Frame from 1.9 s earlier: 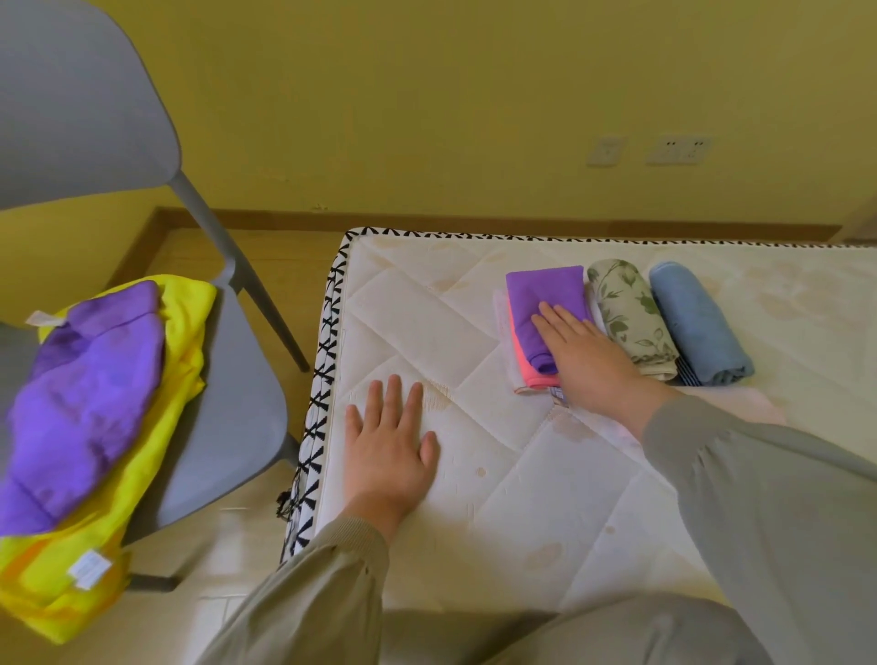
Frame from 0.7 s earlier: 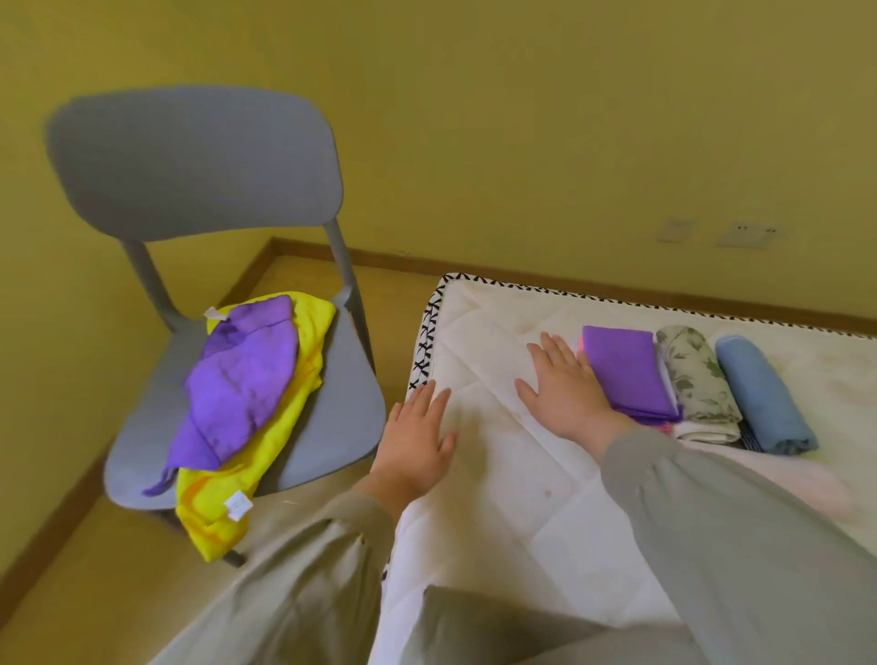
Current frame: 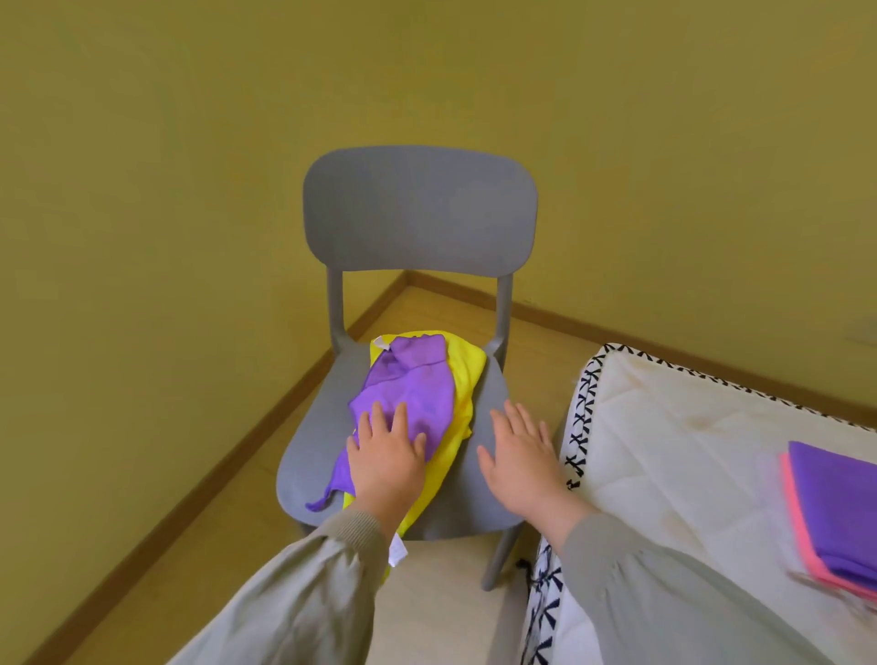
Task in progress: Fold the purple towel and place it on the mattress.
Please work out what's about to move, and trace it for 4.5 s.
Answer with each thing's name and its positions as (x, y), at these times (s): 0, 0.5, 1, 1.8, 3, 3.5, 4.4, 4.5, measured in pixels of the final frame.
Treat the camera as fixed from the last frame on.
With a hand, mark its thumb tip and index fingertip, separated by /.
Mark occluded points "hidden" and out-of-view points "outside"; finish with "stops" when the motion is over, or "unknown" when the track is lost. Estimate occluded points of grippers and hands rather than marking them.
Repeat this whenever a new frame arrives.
purple towel: (407, 398) (405, 410) (427, 393) (681, 485) outside (830, 506) (811, 586) (836, 543)
left hand: (420, 429)/(400, 399) (378, 427)/(361, 412) (408, 382)/(430, 342) (677, 218)/(867, 152) outside/(807, 315) (679, 373)/(710, 378) outside (815, 331)/(850, 359)
right hand: (480, 439)/(492, 402) (475, 437)/(484, 400) (500, 417)/(513, 380) (771, 296)/(766, 230) outside outside outside outside

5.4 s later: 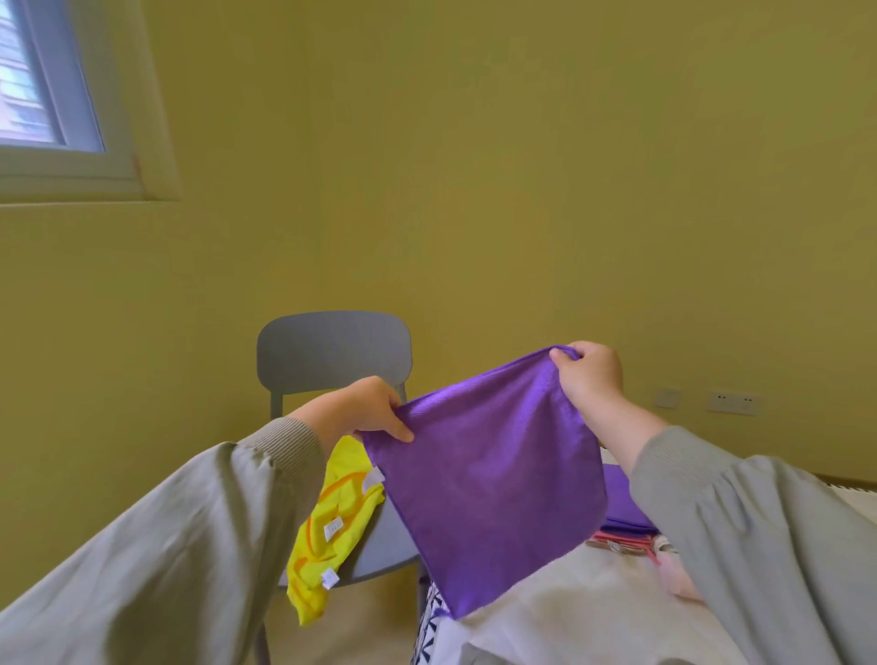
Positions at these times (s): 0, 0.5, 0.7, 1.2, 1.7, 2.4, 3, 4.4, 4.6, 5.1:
purple towel: (493, 473) (505, 482) (504, 477) (494, 468) (490, 471) (517, 502) (502, 527) (496, 543) stops
left hand: (412, 439)/(404, 425) (404, 388)/(403, 411) (408, 387)/(412, 403) (401, 398)/(410, 397) (395, 410)/(397, 397) (439, 398)/(435, 398) (435, 450)/(440, 453) (418, 557)/(419, 547) (418, 560)/(423, 550) (421, 548)/(418, 552)
right hand: (557, 353)/(566, 367) (571, 356)/(575, 372) (572, 359)/(580, 374) (569, 363)/(575, 379) (579, 359)/(590, 373) (612, 395)/(615, 388) (569, 438)/(570, 453) (575, 596)/(568, 588) (579, 596)/(572, 592) (577, 576)/(587, 584)

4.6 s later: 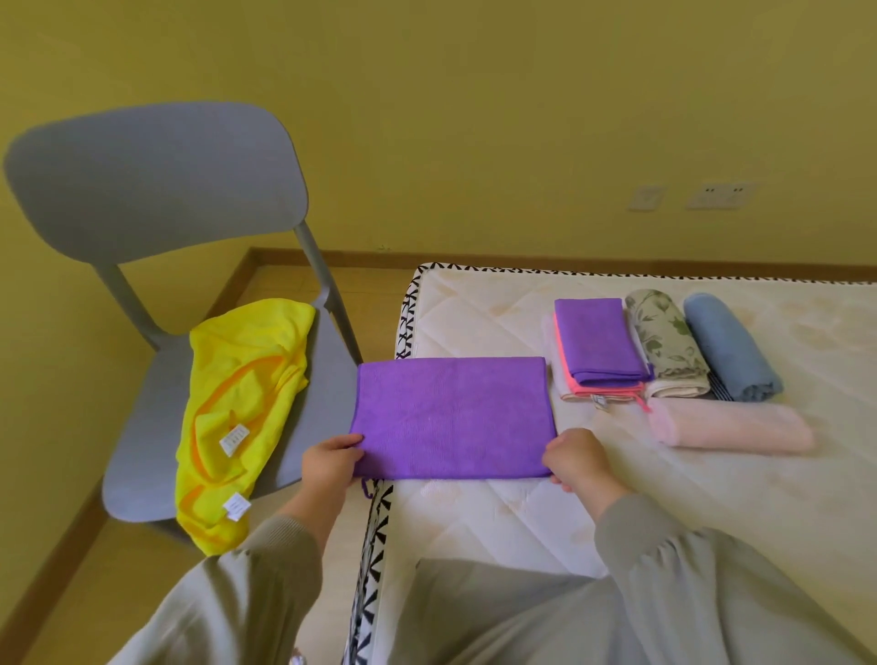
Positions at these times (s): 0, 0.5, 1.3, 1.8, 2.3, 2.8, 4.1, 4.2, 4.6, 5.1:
purple towel: (454, 418) (454, 415) (463, 426) (463, 427) (460, 425) (460, 426) (465, 425) (467, 423) (462, 416) (450, 390)
left hand: (358, 451)/(362, 439) (359, 438)/(356, 443) (370, 434)/(362, 454) (363, 455)/(361, 469) (395, 429)/(393, 401) (452, 412)/(445, 375) (467, 442)/(457, 400) (467, 442)/(458, 401) (443, 402)/(431, 369) (401, 297)/(385, 236)
right hand: (555, 459)/(547, 458) (552, 438)/(566, 450) (553, 448)/(567, 457) (567, 452)/(573, 461) (518, 417)/(519, 396) (469, 411)/(474, 377) (532, 404)/(533, 408) (530, 404)/(531, 405) (510, 369)/(497, 357) (446, 294)/(449, 307)

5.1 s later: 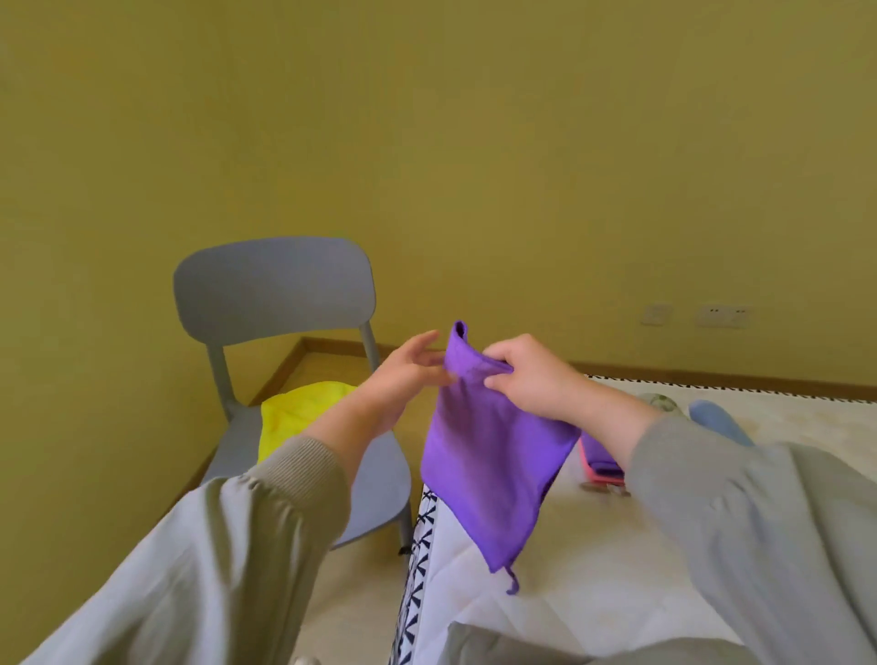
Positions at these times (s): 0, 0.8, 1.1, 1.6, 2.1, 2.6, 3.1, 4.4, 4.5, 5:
purple towel: (491, 452) (405, 438) (385, 456) (409, 424) (434, 439) (431, 448) (423, 462) (488, 462) (500, 472) (505, 494)
left hand: (455, 381)/(443, 337) (351, 235)/(355, 277) (321, 219)/(291, 281) (296, 253)/(305, 241) (296, 281)/(332, 256) (286, 299)/(307, 300) (293, 315)/(314, 315) (379, 343)/(379, 356) (393, 349)/(392, 361) (430, 418)/(439, 424)
right hand: (488, 381)/(492, 390) (422, 309)/(460, 316) (431, 331)/(446, 335) (507, 265)/(487, 263) (524, 257)/(505, 252) (516, 288)/(528, 278) (525, 308)/(508, 305) (580, 318)/(578, 323) (589, 327)/(587, 332) (562, 402)/(560, 413)

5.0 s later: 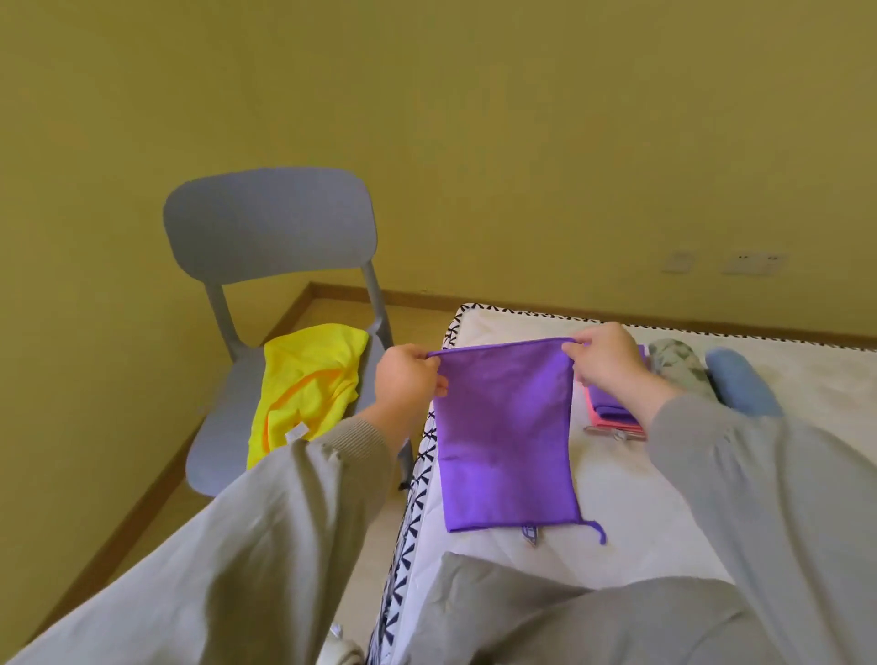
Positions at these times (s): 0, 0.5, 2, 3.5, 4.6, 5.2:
purple towel: (504, 436) (502, 408) (501, 436) (501, 440) (500, 440) (510, 440)
left hand: (431, 360)/(439, 366) (451, 348)/(457, 349) (483, 439)/(485, 412) (452, 395)/(465, 392) (490, 431)/(485, 403) (485, 440)/(473, 407)
right hand: (568, 348)/(565, 359) (551, 340)/(543, 344) (509, 431)/(510, 403) (503, 443)/(508, 413) (500, 433)/(502, 403) (544, 442)/(556, 421)

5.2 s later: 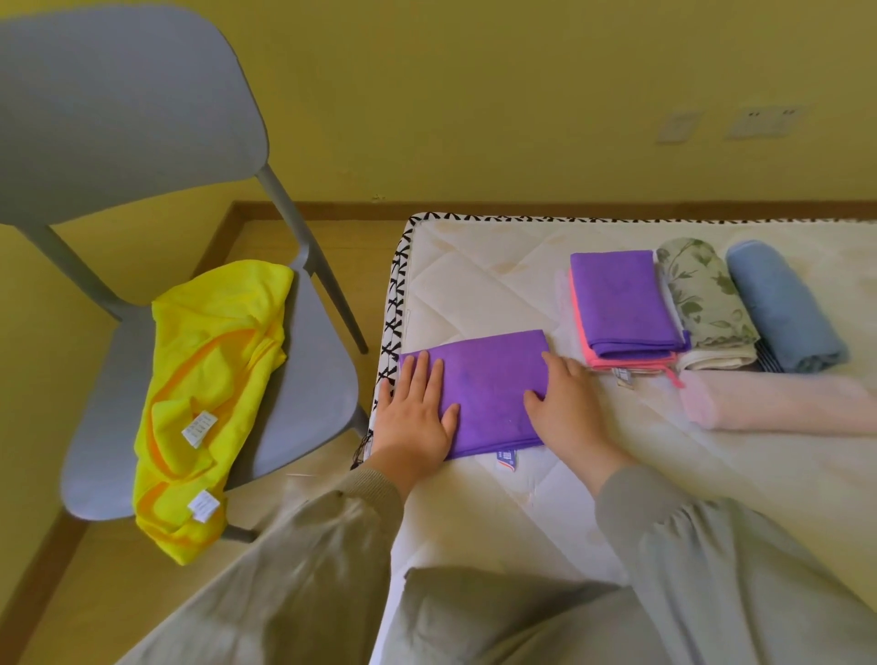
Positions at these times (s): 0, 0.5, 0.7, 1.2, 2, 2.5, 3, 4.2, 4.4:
purple towel: (486, 392) (484, 384) (486, 389) (466, 406) (481, 416) (480, 418) (479, 393) (478, 421) (479, 423)
left hand: (455, 397)/(435, 355) (460, 384)/(429, 324) (463, 378)/(455, 307) (449, 380)/(461, 369) (430, 402)/(428, 409) (430, 402)/(427, 385) (431, 387)/(434, 376) (414, 433)/(429, 391) (439, 420)/(448, 420)
right hand: (529, 390)/(542, 358) (522, 373)/(507, 355) (526, 374)/(510, 368) (577, 331)/(541, 381) (523, 399)/(525, 396) (525, 397)/(531, 395) (527, 387)/(520, 375) (524, 400)/(529, 403) (508, 415)/(511, 418)

